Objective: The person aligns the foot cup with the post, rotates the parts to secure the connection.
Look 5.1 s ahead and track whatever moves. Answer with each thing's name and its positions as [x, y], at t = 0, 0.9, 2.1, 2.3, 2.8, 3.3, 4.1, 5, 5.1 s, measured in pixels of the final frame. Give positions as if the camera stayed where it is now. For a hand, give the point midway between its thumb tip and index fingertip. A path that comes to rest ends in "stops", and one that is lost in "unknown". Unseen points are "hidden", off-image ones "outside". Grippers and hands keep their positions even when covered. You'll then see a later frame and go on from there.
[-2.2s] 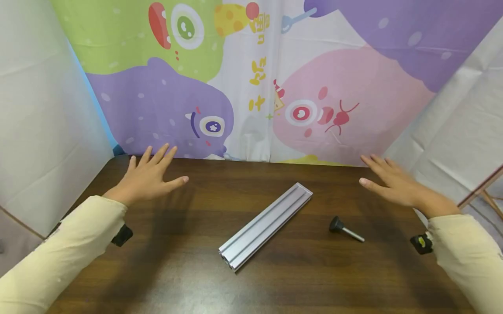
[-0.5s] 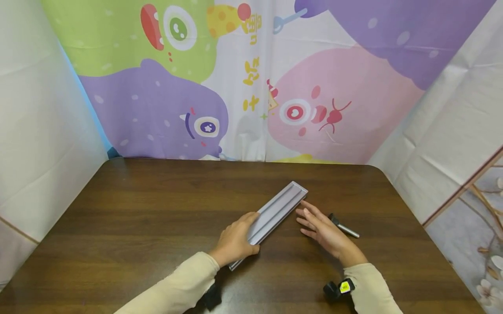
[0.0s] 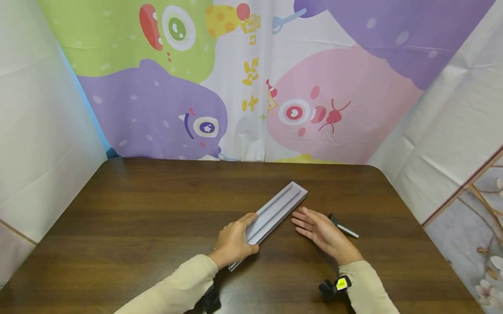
silver aluminum post: [263, 224] [263, 221] [262, 219] [261, 217] [259, 217] [260, 206] [258, 194] [261, 200] [261, 202]
left hand: [254, 226] [253, 223] [251, 215] [252, 216] [255, 220] [256, 212] [255, 205] [258, 217] [259, 218]
right hand: [298, 205] [278, 203] [275, 197] [273, 195] [269, 191] [266, 178] [261, 170] [261, 186] [262, 188]

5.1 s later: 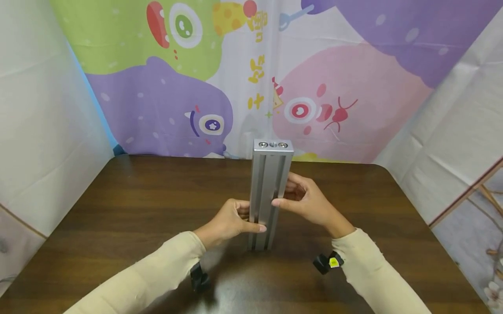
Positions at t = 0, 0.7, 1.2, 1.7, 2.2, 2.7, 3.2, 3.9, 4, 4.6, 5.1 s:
black foot cup with threaded stem: [344, 225] [344, 225] [344, 225] [344, 225] [344, 225] [339, 222] [335, 221] [346, 202] [346, 197] [331, 150] [323, 120]
right hand: [267, 186] [267, 190] [269, 191] [306, 190] [323, 211] [325, 218] [325, 220] [337, 196] [337, 190] [334, 144] [330, 113]

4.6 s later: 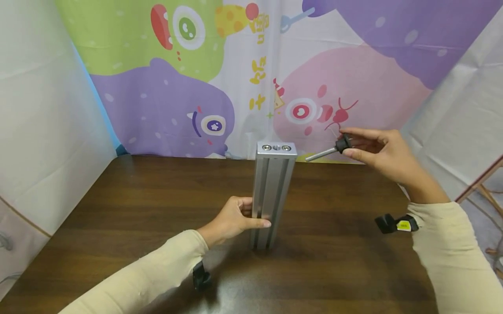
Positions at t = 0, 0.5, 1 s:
black foot cup with threaded stem: [332, 150] [324, 120] [297, 121]
right hand: [335, 143] [330, 113] [298, 109]

